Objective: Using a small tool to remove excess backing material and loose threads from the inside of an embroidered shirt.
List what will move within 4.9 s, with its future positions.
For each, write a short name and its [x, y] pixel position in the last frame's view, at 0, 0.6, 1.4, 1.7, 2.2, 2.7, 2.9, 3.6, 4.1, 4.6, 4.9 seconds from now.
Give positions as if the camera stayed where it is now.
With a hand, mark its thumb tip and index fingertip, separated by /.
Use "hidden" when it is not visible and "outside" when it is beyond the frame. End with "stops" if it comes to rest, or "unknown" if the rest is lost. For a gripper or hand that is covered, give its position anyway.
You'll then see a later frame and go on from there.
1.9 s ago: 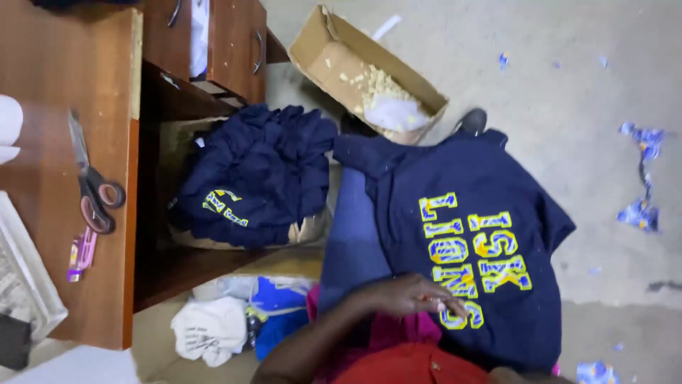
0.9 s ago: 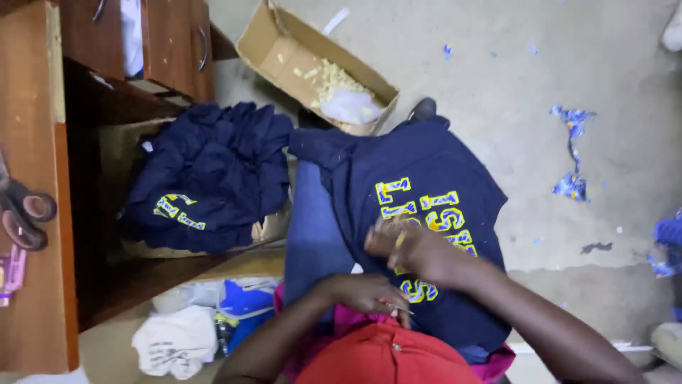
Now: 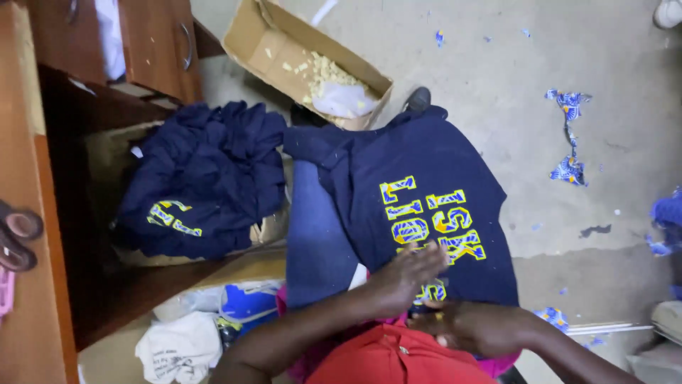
small metal thread snips: [435, 256] [416, 280] [419, 249] [424, 250] [428, 248] [415, 237] [415, 246] [417, 244] [410, 259] [419, 261] [403, 259]
navy ISK LIONS T-shirt: [426, 224] [430, 224] [435, 225] [437, 223] [437, 222] [438, 225] [440, 224] [439, 224] [440, 232] [445, 232] [449, 232]
left hand: [416, 281]/[444, 264] [420, 286]/[414, 304] [423, 254]/[428, 241] [420, 254]/[428, 244] [421, 254]/[431, 243] [413, 249]/[420, 233] [413, 257]/[420, 243] [411, 253]/[418, 240] [405, 264]/[411, 247] [401, 266]/[411, 253] [396, 268]/[401, 249]
right hand: [435, 342]/[409, 330] [486, 233]/[489, 241] [445, 251]/[445, 233] [444, 252]/[446, 233] [442, 252]/[446, 231] [462, 256]/[460, 231] [467, 264]/[462, 240] [463, 261]/[452, 240] [466, 279]/[456, 261] [466, 283]/[447, 260] [470, 290]/[444, 257]

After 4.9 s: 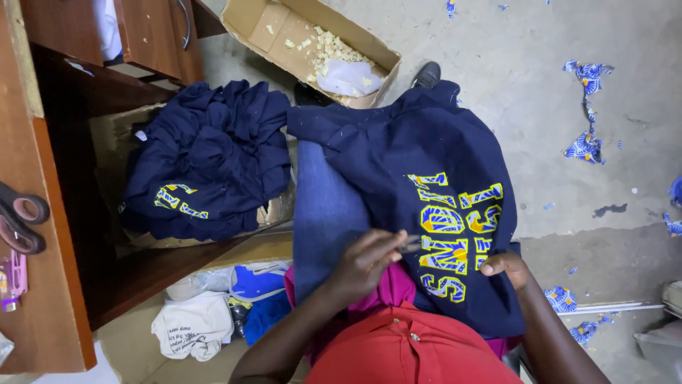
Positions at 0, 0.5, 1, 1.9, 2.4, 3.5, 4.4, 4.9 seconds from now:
small metal thread snips: [409, 244] [422, 247] [415, 236] [418, 252] [416, 243] [433, 269] [413, 172] [338, 196]
navy ISK LIONS T-shirt: [458, 217] [460, 213] [463, 211] [463, 200] [464, 198] [450, 201] [409, 214] [410, 222]
left hand: [402, 254]/[407, 234] [413, 256]/[424, 241] [409, 245]/[413, 225] [410, 258]/[418, 241] [410, 251]/[418, 234] [427, 274]/[430, 252] [412, 190]/[421, 188] [213, 224]/[203, 212]
right hand: [477, 276]/[451, 242] [481, 266]/[447, 233] [493, 260]/[463, 241] [495, 269]/[467, 251] [494, 271]/[467, 254] [471, 232]/[451, 223] [469, 223]/[471, 236] [474, 199]/[477, 173]

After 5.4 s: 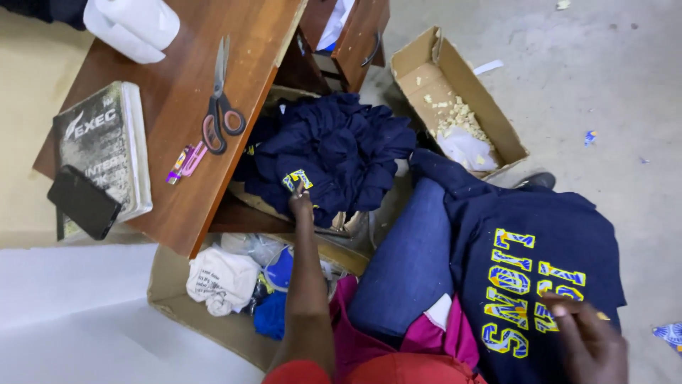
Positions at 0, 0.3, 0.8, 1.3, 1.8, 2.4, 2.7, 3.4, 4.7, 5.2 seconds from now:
small metal thread snips: [375, 212] [316, 198] [440, 285] [363, 208] [386, 276] [443, 322] [493, 367] hidden hidden hidden
navy ISK LIONS T-shirt: [323, 165] [372, 179] [458, 215] [504, 231] [500, 233] [483, 250] [529, 269] [523, 264] [548, 264] [498, 125]
left hand: [304, 188]/[301, 175] [339, 187]/[343, 182] [462, 279]/[480, 258] [394, 210]/[392, 213] [409, 292]/[401, 293] [463, 344]/[462, 338] [503, 383]/[496, 375] [523, 209]/[533, 199] [476, 314]/[476, 307] [435, 119]/[447, 107]
right hand: [557, 307]/[547, 298] [504, 295]/[489, 288] [494, 316]/[504, 294] [587, 303]/[582, 292] [606, 272]/[592, 286] [537, 284]/[530, 276] [582, 313]/[597, 308] [580, 327]/[579, 305] [607, 233]/[606, 227] outside

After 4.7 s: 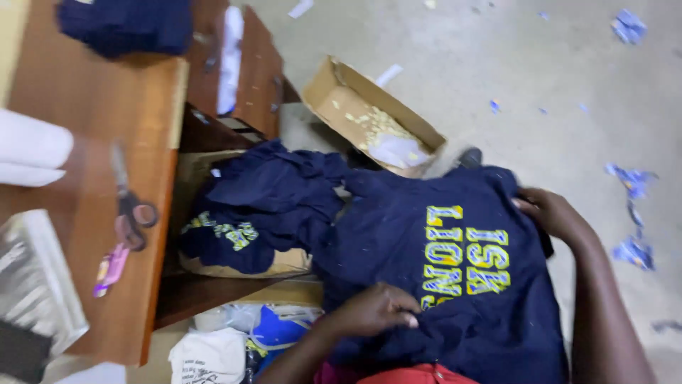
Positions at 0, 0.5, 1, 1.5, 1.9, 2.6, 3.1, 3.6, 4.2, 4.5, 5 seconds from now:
small metal thread snips: hidden hidden hidden [457, 359] [450, 323] [439, 265] [448, 262] [451, 261] [452, 258] [452, 257] [450, 251]
navy ISK LIONS T-shirt: [458, 254] [359, 153] [375, 231] [439, 262] [438, 263] [440, 259] stops
left hand: [416, 321]/[418, 313] [303, 165]/[315, 149] [250, 372]/[293, 364] [469, 379]/[483, 381] [476, 365]/[491, 364] [433, 273]/[441, 256] [437, 269]/[444, 257] [440, 264]/[448, 257] [444, 269]/[448, 253] [446, 267]/[453, 255] [444, 263]/[450, 250]
right hand: [514, 201]/[514, 194] [564, 116]/[552, 122] [507, 165]/[496, 166] [513, 264]/[493, 271] [473, 261]/[463, 258] [482, 263]/[480, 257] [470, 258]/[468, 251] [469, 257]/[466, 247] [486, 260]/[482, 255] [487, 261]/[484, 256] [479, 259]/[478, 251]

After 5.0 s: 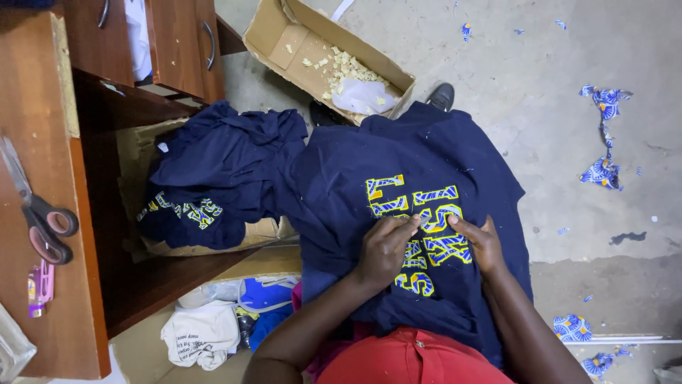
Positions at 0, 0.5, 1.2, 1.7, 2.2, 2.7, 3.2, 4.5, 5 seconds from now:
small metal thread snips: [420, 219] [429, 225] [430, 225] [421, 208] [429, 202] [422, 201] [424, 198] [420, 206] [437, 202]
left hand: [415, 232]/[420, 218] [421, 237]/[425, 220] [420, 232]/[427, 222] [419, 221]/[420, 203] [423, 212]/[428, 198] [419, 211]/[422, 195] [419, 209]/[422, 192] [414, 214]/[422, 200] [431, 211]/[437, 198]
right hand: [453, 219]/[452, 210] [466, 213]/[464, 221] [467, 214]/[469, 223] [451, 225]/[452, 212] [451, 228]/[451, 206] [456, 234]/[456, 211] [449, 232]/[448, 209] [458, 231]/[459, 213] [453, 221]/[454, 214]

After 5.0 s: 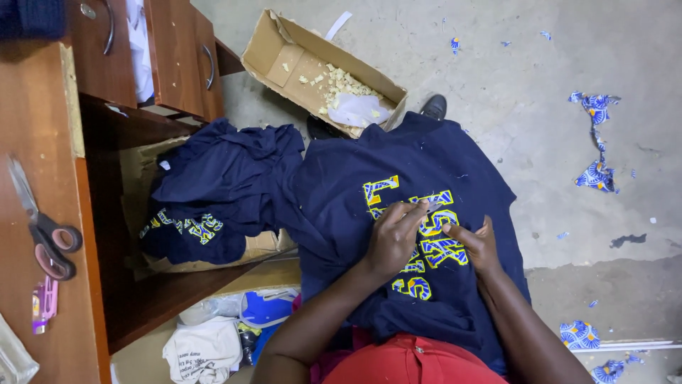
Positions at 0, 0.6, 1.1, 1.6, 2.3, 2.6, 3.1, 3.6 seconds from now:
small metal thread snips: [428, 207] [440, 228] [438, 226] [440, 224] [428, 246] [428, 236] [434, 238] [425, 230]
left hand: [423, 217]/[428, 203] [433, 240]/[440, 225] [434, 239]/[438, 220] [433, 232]/[440, 219] [426, 252]/[432, 236] [424, 247]/[429, 231] [427, 246]/[432, 228] [421, 238]/[427, 225]
right hand: [445, 225]/[446, 219] [470, 218]/[468, 225] [467, 220]/[467, 227] [464, 216]/[464, 224] [459, 222]/[460, 228] [457, 226]/[457, 227] [461, 226]/[459, 227] [468, 228]/[470, 232]

